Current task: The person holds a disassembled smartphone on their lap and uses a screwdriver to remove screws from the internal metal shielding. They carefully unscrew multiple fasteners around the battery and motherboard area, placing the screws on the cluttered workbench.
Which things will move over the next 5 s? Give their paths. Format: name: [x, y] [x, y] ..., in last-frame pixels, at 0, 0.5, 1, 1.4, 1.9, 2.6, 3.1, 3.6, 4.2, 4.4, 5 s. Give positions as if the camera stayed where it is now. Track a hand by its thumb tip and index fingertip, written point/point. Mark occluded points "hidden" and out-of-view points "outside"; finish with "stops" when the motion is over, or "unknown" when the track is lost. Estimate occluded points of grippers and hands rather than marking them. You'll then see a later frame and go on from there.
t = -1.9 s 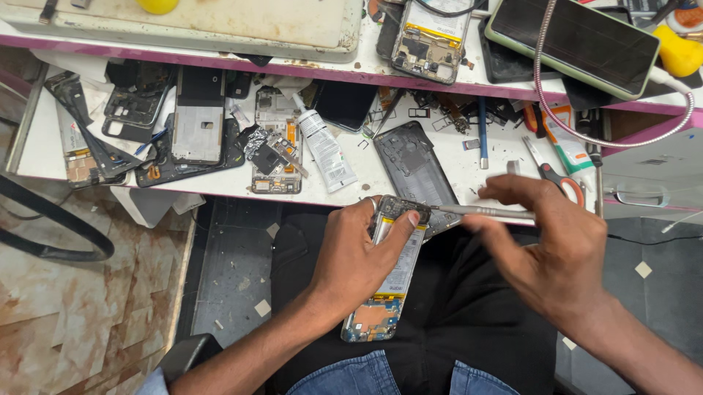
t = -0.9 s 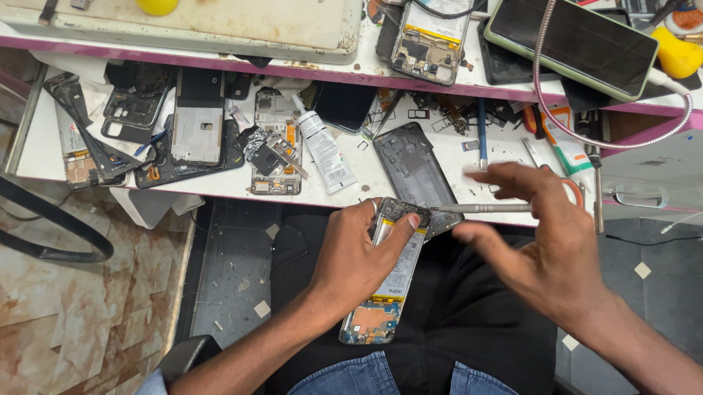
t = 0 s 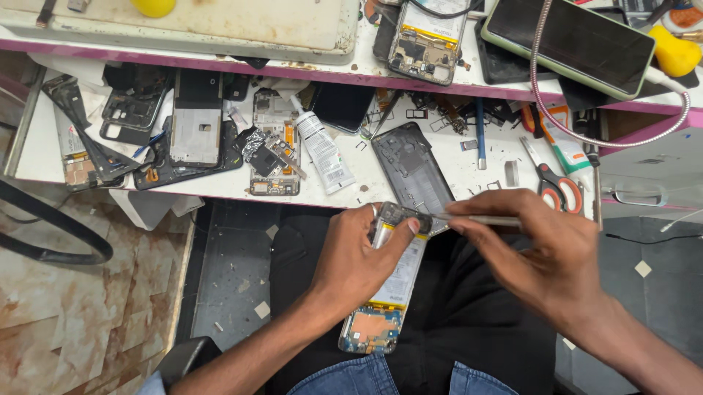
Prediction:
opened smartphone with exposed battery: [386, 278] [387, 280] [388, 284] [387, 283] [392, 284] [375, 262] [370, 263] [378, 271] [322, 266] [336, 261] [380, 269]
silver precision screwdriver with red cap: [497, 221] [496, 213] [499, 222] [499, 227] [508, 225] [490, 192] [448, 194] [454, 184] [462, 179] [474, 172] [494, 168]
left hand: [414, 224]/[413, 232] [414, 224]/[411, 237] [416, 229]/[413, 237] [415, 226]/[414, 236] [422, 228]/[422, 233] [394, 204]/[392, 215] [387, 204]/[387, 213] [382, 195]/[395, 209] [327, 177]/[369, 215] [338, 174]/[367, 208] [398, 207]/[384, 201]
right hand: [460, 224]/[470, 199] [462, 242]/[491, 193] [465, 235]/[475, 208] [465, 239]/[475, 214] [468, 226]/[505, 204] [483, 193]/[490, 187] [454, 197]/[448, 192] [462, 186]/[459, 180] [471, 180]/[469, 174] [486, 167]/[485, 163] [508, 169]/[510, 152]

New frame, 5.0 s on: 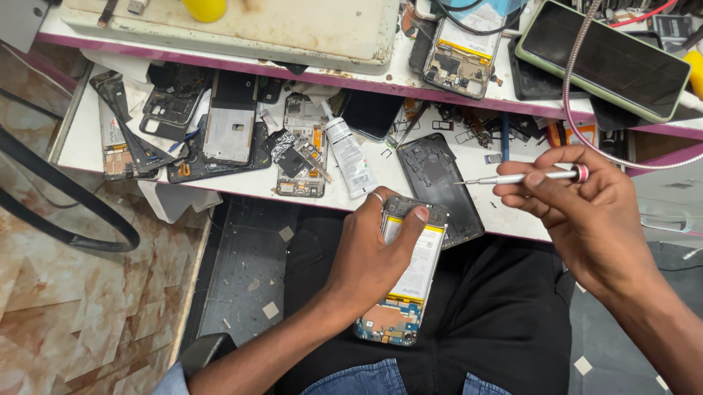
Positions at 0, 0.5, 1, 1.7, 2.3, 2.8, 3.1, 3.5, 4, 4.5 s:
opened smartphone with exposed battery: [402, 270] [404, 278] [402, 278] [402, 279] [405, 291] [407, 296] [406, 298] [407, 297] [402, 289] [401, 289]
silver precision screwdriver with red cap: [521, 178] [501, 201] [496, 204] [493, 208] [504, 232] [507, 234] [508, 230] [507, 231] [481, 205] [470, 207]
left hand: [424, 210]/[408, 204] [426, 221]/[410, 210] [425, 219]/[409, 210] [426, 220]/[406, 205] [435, 238]/[422, 237] [440, 241]/[427, 236] [442, 245]/[431, 238] [442, 241]/[430, 237] [432, 231]/[413, 226] [432, 234]/[416, 234]
right hand: [536, 180]/[537, 163] [514, 204]/[518, 189] [506, 208]/[509, 195] [501, 216]/[504, 202] [475, 234]/[489, 197] [479, 261]/[480, 205] [480, 259]/[491, 202] [487, 239]/[498, 230] [483, 213]/[487, 207] [476, 216]/[478, 209]

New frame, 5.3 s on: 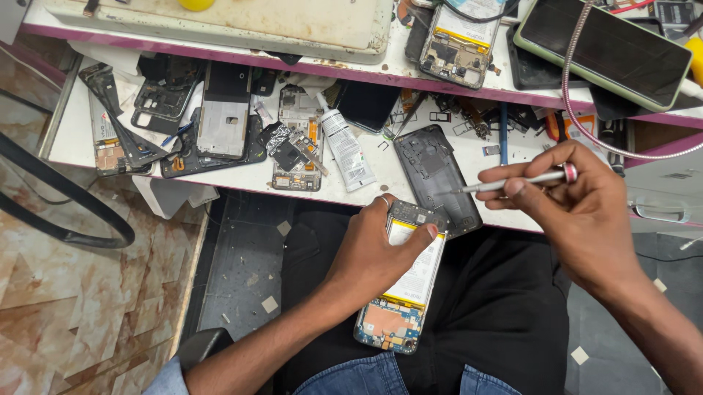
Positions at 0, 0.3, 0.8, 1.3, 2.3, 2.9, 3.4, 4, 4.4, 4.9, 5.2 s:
opened smartphone with exposed battery: [402, 276] [403, 274] [401, 275] [405, 276] [411, 284] stops
silver precision screwdriver with red cap: [510, 183] [494, 198] [488, 202] [489, 204] [488, 210] [490, 210] [489, 212] [489, 212] [489, 212] [500, 230] [495, 238]
left hand: [433, 227]/[410, 219] [432, 228]/[410, 219] [426, 233]/[401, 211] [425, 230]/[409, 223] [425, 233]/[420, 227] [433, 242]/[431, 231] [433, 240]/[433, 228] [433, 241]/[431, 228] [434, 240]/[434, 228] [430, 248]/[415, 226] [426, 248]/[410, 225]
right hand: [518, 182]/[530, 174] [503, 193]/[511, 186] [494, 197]/[502, 191] [493, 203]/[504, 195] [490, 212]/[503, 207] [495, 213]/[507, 210] [491, 215]/[505, 210] [494, 216]/[508, 211] [494, 215]/[507, 212] [476, 233]/[493, 219] [466, 251]/[470, 219]

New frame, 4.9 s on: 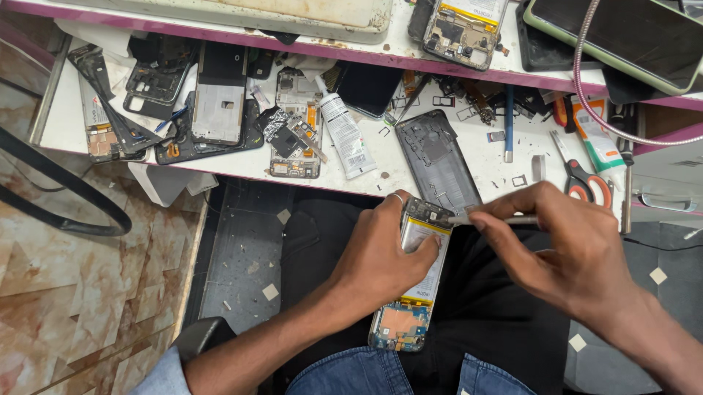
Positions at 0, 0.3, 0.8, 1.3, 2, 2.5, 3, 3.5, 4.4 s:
opened smartphone with exposed battery: [412, 274] [411, 276] [408, 277] [409, 277] [413, 274] [400, 259] [398, 258] [410, 246] [414, 243]
silver precision screwdriver with red cap: [505, 219] [502, 227] [503, 217] [504, 226] [511, 212] [485, 197] [486, 196] [508, 187] [508, 185]
left hand: [433, 238]/[417, 214] [429, 237]/[412, 214] [432, 234]/[420, 212] [429, 238]/[418, 218] [433, 237]/[420, 222] [417, 222]/[393, 181] [415, 220]/[388, 177] [424, 214]/[410, 197] [430, 215]/[414, 195]
right hand: [481, 222]/[499, 208] [472, 240]/[476, 207] [472, 247]/[497, 192] [469, 239]/[474, 215] [484, 219]/[503, 214] [489, 199]/[494, 198] [490, 196]/[494, 197] [512, 179]/[524, 181] [514, 177]/[523, 174]

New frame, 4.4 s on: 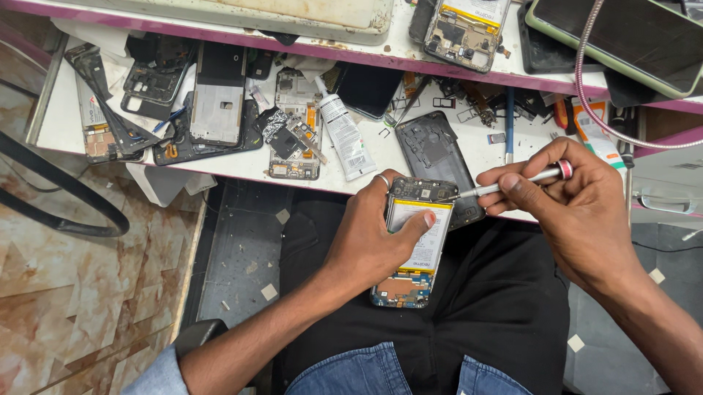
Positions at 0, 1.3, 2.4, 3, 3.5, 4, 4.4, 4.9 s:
opened smartphone with exposed battery: [414, 242] [411, 253] [409, 256] [408, 262] [409, 269] [409, 267] [408, 269] [398, 262]
silver precision screwdriver with red cap: [509, 184] [508, 184] [505, 197] [505, 210] [508, 215] [503, 206] [500, 212] [501, 182]
left hand: [430, 214]/[414, 194] [428, 217]/[413, 204] [427, 218]/[408, 200] [428, 223]/[413, 202] [433, 232]/[423, 209] [432, 230]/[422, 209] [431, 234]/[419, 215] [415, 225]/[397, 194]
right hand: [514, 176]/[523, 174] [511, 176]/[527, 177] [505, 195]/[519, 191] [474, 241]/[494, 190] [483, 227]/[490, 192] [480, 235]/[492, 193] [483, 227]/[486, 200] [507, 178]/[524, 173]

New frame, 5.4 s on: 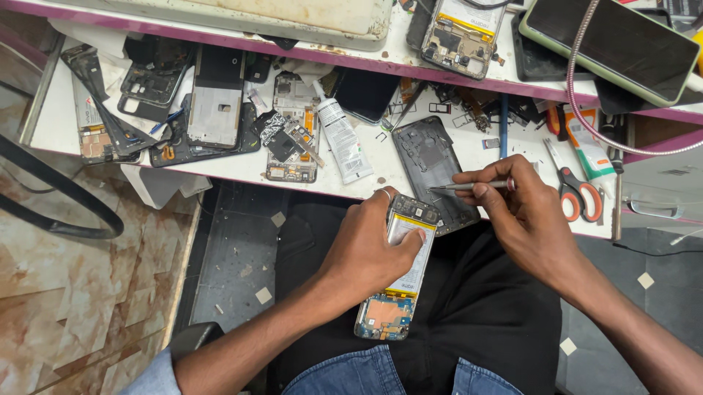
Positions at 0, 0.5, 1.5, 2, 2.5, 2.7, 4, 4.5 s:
opened smartphone with exposed battery: [395, 268] [398, 268] [398, 266] [399, 268] [398, 268] [397, 267] [399, 280] [401, 289]
silver precision screwdriver with red cap: [472, 187] [473, 185] [498, 184] [492, 188] [489, 190] [489, 189] [487, 215] [485, 211]
left hand: [416, 231]/[397, 200] [418, 235]/[404, 210] [416, 229]/[389, 191] [423, 238]/[415, 213] [422, 238]/[416, 214] [421, 238]/[414, 215] [424, 245]/[413, 218] [424, 254]/[418, 230]
right hand: [480, 185]/[481, 182] [482, 183]/[483, 180] [517, 174]/[514, 168] [510, 179]/[505, 173] [504, 179]/[501, 175] [504, 177]/[500, 175] [470, 227]/[477, 183] [461, 234]/[479, 178]

